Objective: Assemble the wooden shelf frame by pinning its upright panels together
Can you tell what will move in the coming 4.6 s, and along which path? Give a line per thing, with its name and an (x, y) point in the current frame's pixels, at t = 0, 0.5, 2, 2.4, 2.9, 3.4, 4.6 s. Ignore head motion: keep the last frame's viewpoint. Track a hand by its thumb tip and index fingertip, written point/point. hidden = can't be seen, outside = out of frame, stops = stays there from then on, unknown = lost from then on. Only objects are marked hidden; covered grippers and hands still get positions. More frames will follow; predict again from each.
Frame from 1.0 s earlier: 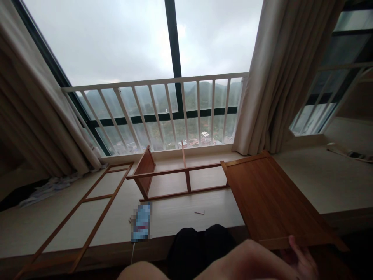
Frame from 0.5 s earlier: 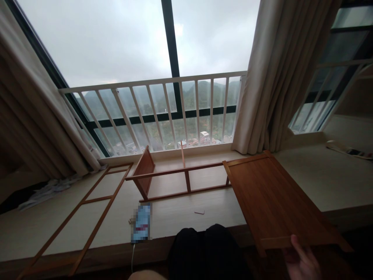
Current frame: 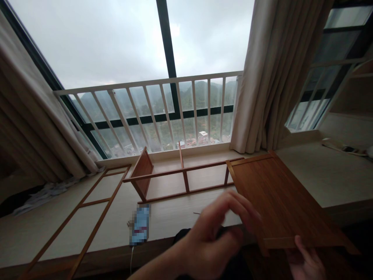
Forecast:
wooden shelf panel: (279, 199) (282, 202) (280, 202) (275, 202) (267, 203) (244, 196) (210, 189)
partly assembled wooden shelf frame: (185, 179) (185, 177) (180, 180) (179, 181) (179, 180) (178, 181) (172, 186)
left hand: (232, 235)/(239, 232) (179, 171)/(175, 166) (171, 174)/(166, 178) stops
right hand: (296, 241)/(298, 238) (301, 241)/(304, 238) (303, 247)/(306, 241) (298, 246)/(301, 242) (291, 247)/(293, 243) (267, 231)/(269, 228) (232, 212)/(232, 207)

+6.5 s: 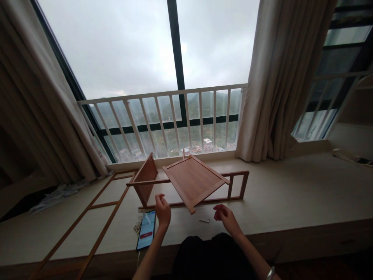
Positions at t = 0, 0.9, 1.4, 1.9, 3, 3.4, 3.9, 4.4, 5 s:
right hand: (217, 209)/(216, 209) (215, 234)/(212, 238) (212, 235)/(213, 239) (212, 236)/(213, 240) (212, 237)/(213, 240) (212, 235)/(214, 240) (212, 236)/(213, 240) (211, 236)/(213, 241) (212, 232)/(214, 239)

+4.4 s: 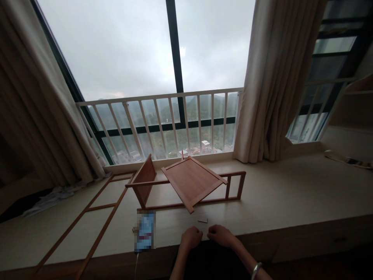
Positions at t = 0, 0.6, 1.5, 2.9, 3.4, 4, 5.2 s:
left hand: (200, 232)/(199, 238) (201, 231)/(200, 237) (169, 200)/(173, 200) (154, 187)/(158, 177) (154, 183)/(158, 175) (153, 180)/(158, 174) unknown
right hand: (210, 235)/(211, 239) (210, 231)/(213, 238) (253, 192)/(250, 192) (245, 185)/(245, 180) (248, 188)/(247, 185) (250, 199)/(249, 196) (250, 203)/(249, 200)

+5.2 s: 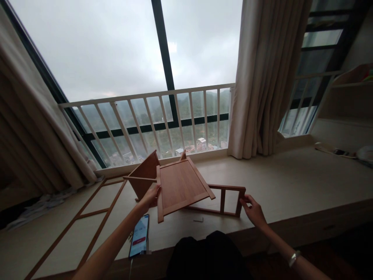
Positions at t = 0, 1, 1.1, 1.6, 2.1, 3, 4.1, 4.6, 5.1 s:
wooden shelf panel: hidden (195, 157) (197, 152) (208, 152) (217, 163) (216, 165) (218, 169) (220, 168) (220, 166)
partly assembled wooden shelf frame: (177, 192) (179, 189) (179, 190) (182, 188) (181, 183) (182, 182) stops
right hand: (243, 201)/(242, 198) (245, 201)/(243, 198) (245, 201)/(243, 198) (245, 200)/(243, 197) (244, 198)/(241, 195) (240, 188)/(238, 186) (240, 188)/(238, 186) (239, 187)/(237, 186) (239, 184)/(237, 183)

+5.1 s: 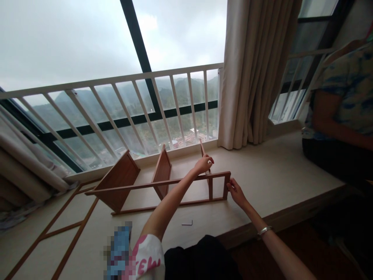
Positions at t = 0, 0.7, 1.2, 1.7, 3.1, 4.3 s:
left hand: (212, 163)/(214, 163) (214, 167)/(213, 169) (212, 168)/(211, 168) (212, 168)/(212, 167) (212, 168)/(213, 169) (206, 170)/(205, 168)
right hand: (228, 185)/(226, 183) (228, 186)/(226, 182) (237, 178)/(234, 174) (214, 154)/(212, 151) (209, 160)/(205, 161) (206, 163)/(205, 159)

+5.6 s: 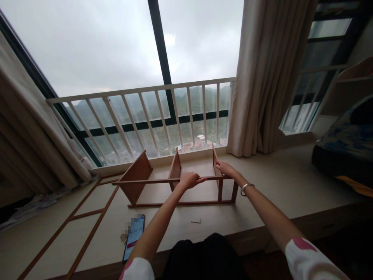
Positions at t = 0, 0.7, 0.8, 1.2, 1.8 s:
left hand: (206, 180)/(197, 183) (183, 187)/(183, 183) (172, 192)/(173, 189) (109, 231)/(110, 230) (122, 226)/(126, 222)

